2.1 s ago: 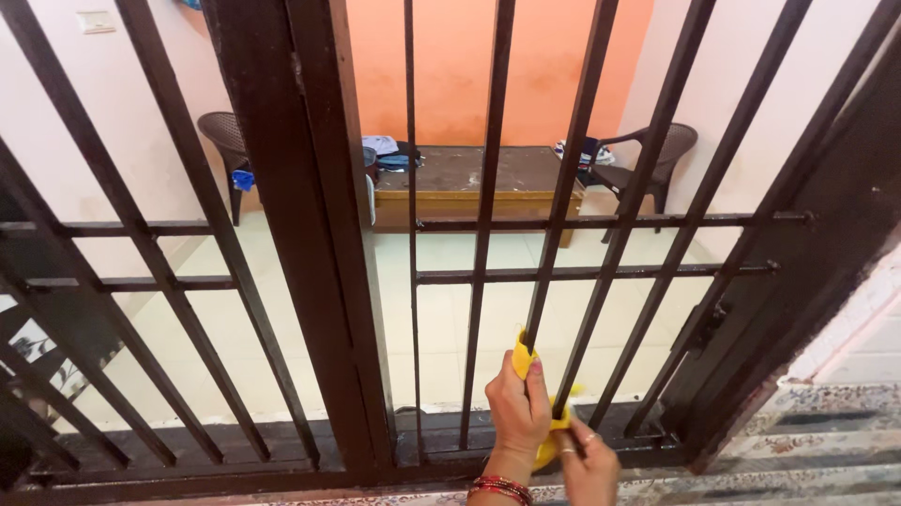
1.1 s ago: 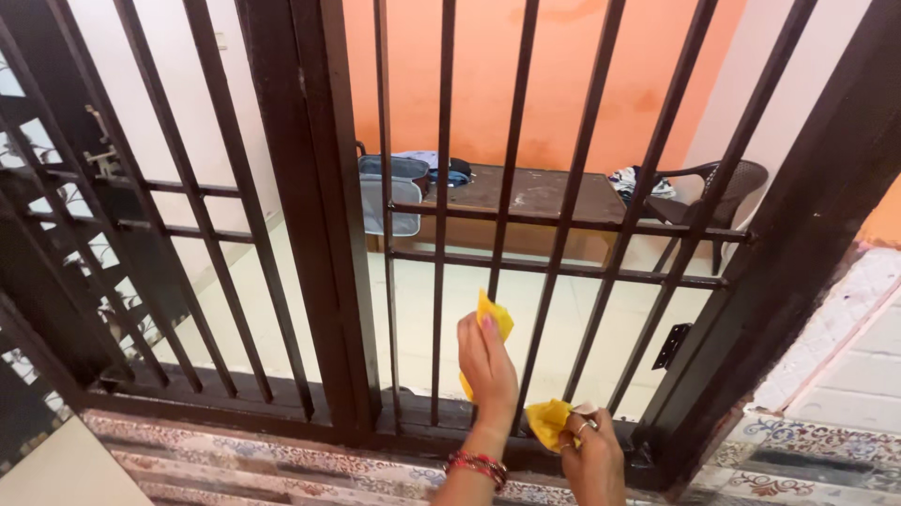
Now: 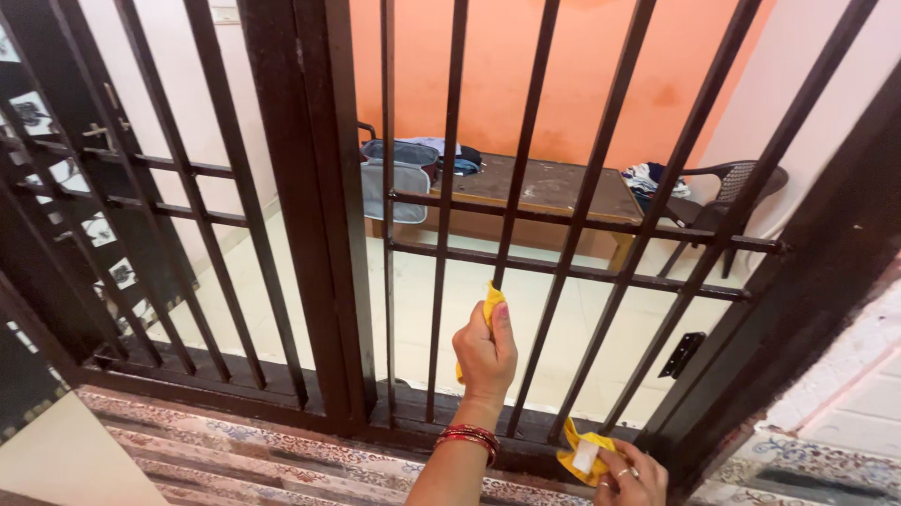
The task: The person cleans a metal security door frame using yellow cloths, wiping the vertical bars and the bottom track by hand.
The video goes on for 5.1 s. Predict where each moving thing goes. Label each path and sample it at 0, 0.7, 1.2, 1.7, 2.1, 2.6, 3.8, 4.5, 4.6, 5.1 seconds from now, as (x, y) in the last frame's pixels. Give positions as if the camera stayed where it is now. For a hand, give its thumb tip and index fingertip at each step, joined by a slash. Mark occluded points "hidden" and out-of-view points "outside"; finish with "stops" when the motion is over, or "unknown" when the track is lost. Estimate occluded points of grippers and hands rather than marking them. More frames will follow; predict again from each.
yellow cleaning cloth: (584, 453) (632, 433) (603, 451) (582, 467) (497, 449) (400, 429) (669, 482) (635, 434) (636, 447) (618, 374)
right hand: (610, 476)/(606, 455) (634, 439)/(650, 428) (611, 472)/(619, 435) (575, 470)/(597, 453) (482, 461)/(494, 430) (403, 451)/(409, 426) (666, 473)/(672, 450) (634, 449)/(638, 439) (638, 458)/(642, 445) (617, 386)/(623, 374)

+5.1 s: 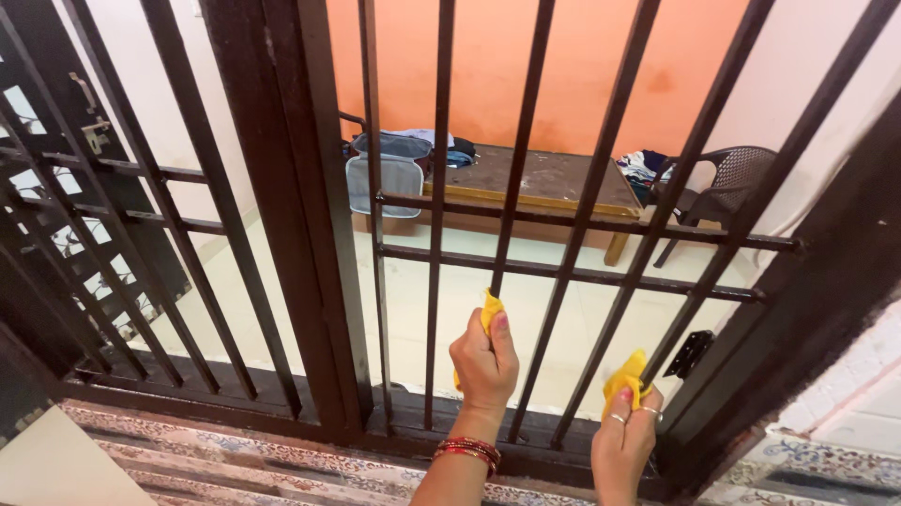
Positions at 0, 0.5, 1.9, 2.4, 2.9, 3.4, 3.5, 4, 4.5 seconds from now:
yellow cleaning cloth: (490, 311) (490, 312) (493, 316) (492, 317) (490, 315) (491, 322) (491, 323) (486, 325) (478, 394)
yellow cleaning cloth: (625, 381) (606, 425) (579, 440) (540, 379) (523, 415) (533, 398) (536, 379) (522, 425) (516, 438)
left hand: (501, 311)/(502, 324) (501, 313)/(502, 324) (503, 315)/(504, 327) (501, 316)/(503, 327) (498, 316)/(501, 326) (497, 325)/(502, 336) (496, 326)/(500, 336) (493, 325)/(495, 336) (474, 391)/(486, 401)
right hand: (625, 394)/(631, 380) (606, 435)/(614, 418) (577, 440)/(588, 418) (532, 395)/(537, 371) (516, 425)/(523, 403) (535, 411)/(536, 382) (537, 398)/(538, 369) (515, 427)/(522, 413) (510, 446)/(526, 415)

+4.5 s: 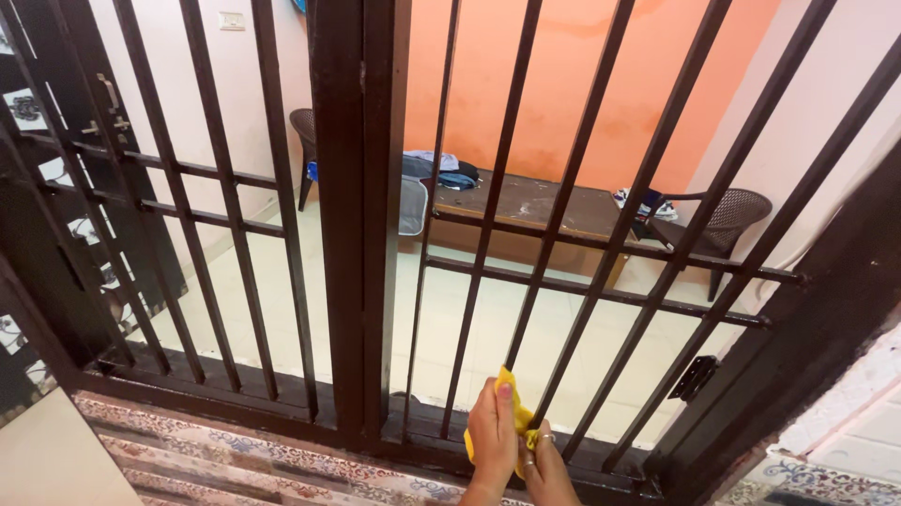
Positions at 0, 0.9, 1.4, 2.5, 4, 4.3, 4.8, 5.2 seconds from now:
yellow cleaning cloth: (504, 389) (475, 337) (460, 387) (416, 371) (461, 387) (459, 395) (470, 420) (517, 339)
yellow cleaning cloth: (528, 439) (527, 423) (521, 418) (526, 419) (526, 420) (526, 419) (522, 419) (527, 430)
left hand: (502, 385)/(510, 397) (478, 338)/(477, 332) (461, 389)/(462, 390) (419, 374)/(418, 365) (462, 388)/(464, 392) (459, 399)/(462, 397) (482, 425)/(469, 396) (525, 338)/(524, 337)

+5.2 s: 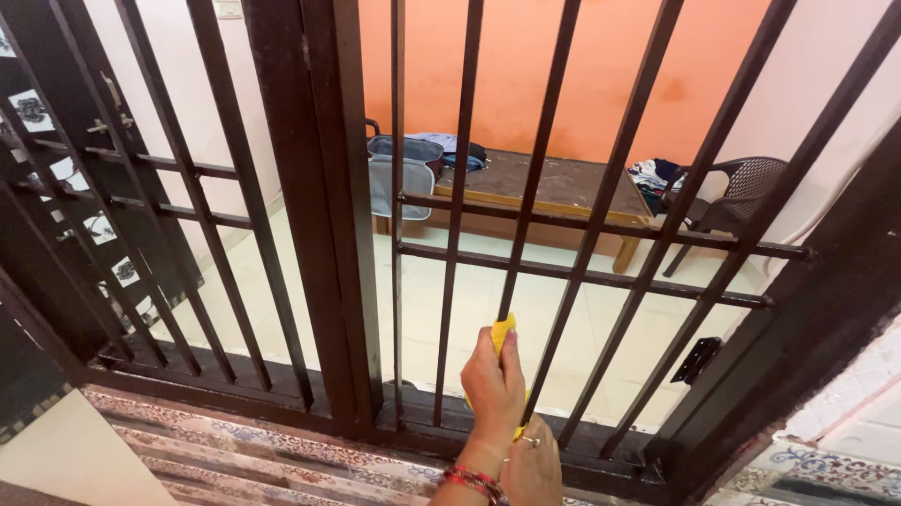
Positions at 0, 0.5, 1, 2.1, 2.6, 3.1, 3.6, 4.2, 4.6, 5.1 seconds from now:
yellow cleaning cloth: (501, 335) (501, 340) (502, 344) (494, 360) (492, 360) (491, 370) (489, 376) (486, 386) (478, 431) (559, 337)
yellow cleaning cloth: (521, 426) (521, 419) (535, 365) (602, 378) (566, 409) (595, 463) (631, 395) (607, 424) stops
left hand: (509, 333)/(510, 332) (509, 333)/(514, 344) (508, 336)/(511, 343) (508, 343)/(503, 378) (504, 345)/(504, 372) (505, 355)/(504, 384) (503, 361)/(499, 391) (498, 375)/(500, 393) (493, 431)/(475, 399) (570, 337)/(566, 337)
right hand: (510, 441)/(530, 413) (515, 431)/(529, 413) (532, 379)/(536, 371) (597, 387)/(602, 374) (562, 418)/(566, 422) (604, 445)/(609, 434) (636, 400)/(639, 394) (602, 432)/(617, 428) (601, 435)/(617, 438) (604, 440)/(622, 433)

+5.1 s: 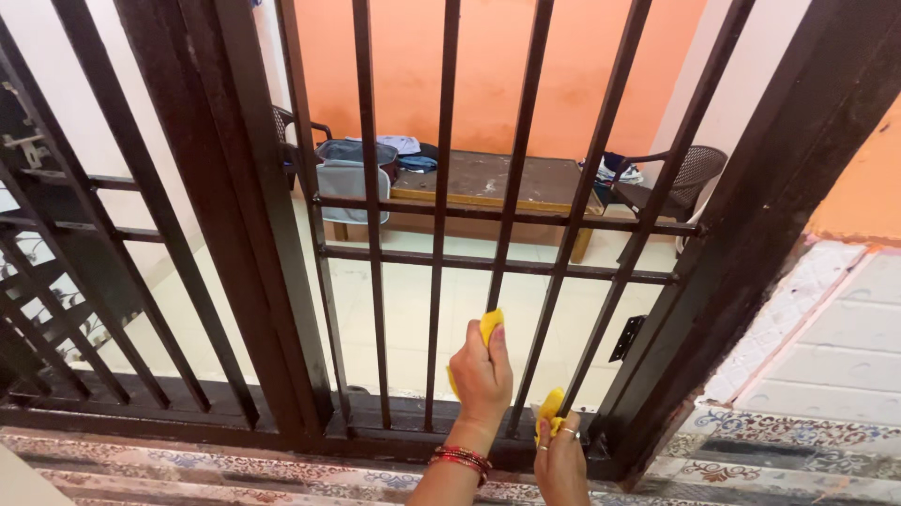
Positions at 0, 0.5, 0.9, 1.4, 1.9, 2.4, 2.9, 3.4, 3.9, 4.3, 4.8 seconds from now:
yellow cleaning cloth: (489, 327) (481, 337) (478, 344) (478, 353) (463, 402) (459, 419) (395, 441) (325, 465) (376, 408) (377, 411) (388, 331)
yellow cleaning cloth: (550, 410) (570, 440) (614, 396) (593, 455) (550, 434) (532, 456) (475, 446) (346, 407) (481, 422) (491, 418) (497, 418)
left hand: (498, 327)/(496, 328) (489, 334)/(486, 330) (485, 341)/(482, 337) (485, 351)/(478, 343) (480, 403)/(467, 396) (462, 434)/(455, 395) (430, 457)/(435, 435) (299, 451)/(316, 445) (393, 409)/(370, 387) (383, 425)/(370, 409) (392, 339)/(385, 326)
right hand: (546, 422)/(562, 414) (576, 437)/(584, 426) (614, 400)/(620, 387) (589, 460)/(600, 442) (562, 468)/(555, 424) (524, 467)/(532, 442) (429, 456)/(424, 447) (367, 462)/(357, 436) (491, 471)/(489, 422) (481, 492)/(497, 413) (483, 488)/(501, 411)

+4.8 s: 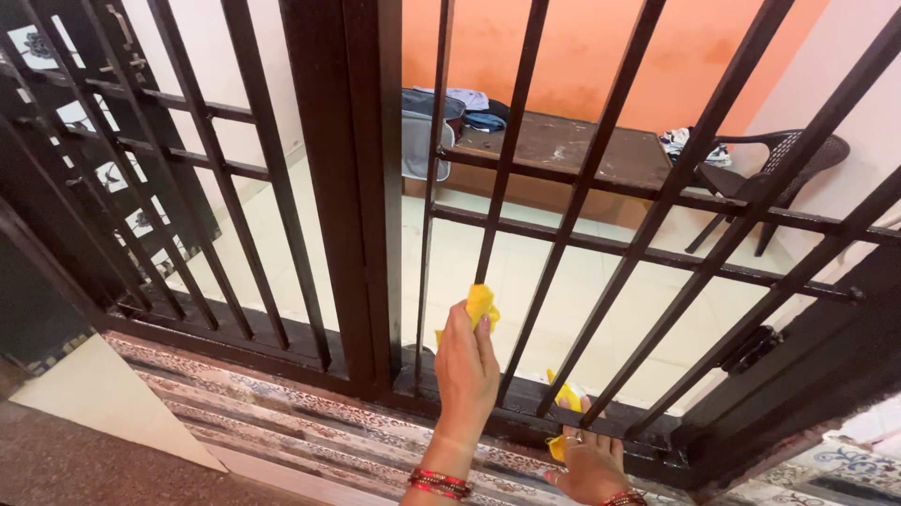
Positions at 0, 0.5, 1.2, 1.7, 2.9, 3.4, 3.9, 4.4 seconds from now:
yellow cleaning cloth: (480, 305) (464, 367) (425, 324) (418, 378) (504, 377) (580, 346) stops
yellow cleaning cloth: (566, 408) (562, 407) (565, 407) (563, 405) (564, 407) (563, 427) (563, 447) (634, 433)
left hand: (485, 314)/(476, 300) (467, 377)/(462, 364) (430, 332)/(415, 314) (430, 397)/(411, 373) (508, 391)/(499, 373) (588, 356)/(578, 334) (595, 336)/(592, 364) (590, 336)/(588, 363)
right hand: (544, 476)/(570, 401) (542, 482)/(566, 403) (547, 481)/(571, 405) (545, 481)/(566, 405) (545, 475)/(569, 406) (545, 465)/(561, 417) (564, 458)/(567, 414) (646, 453)/(651, 427)

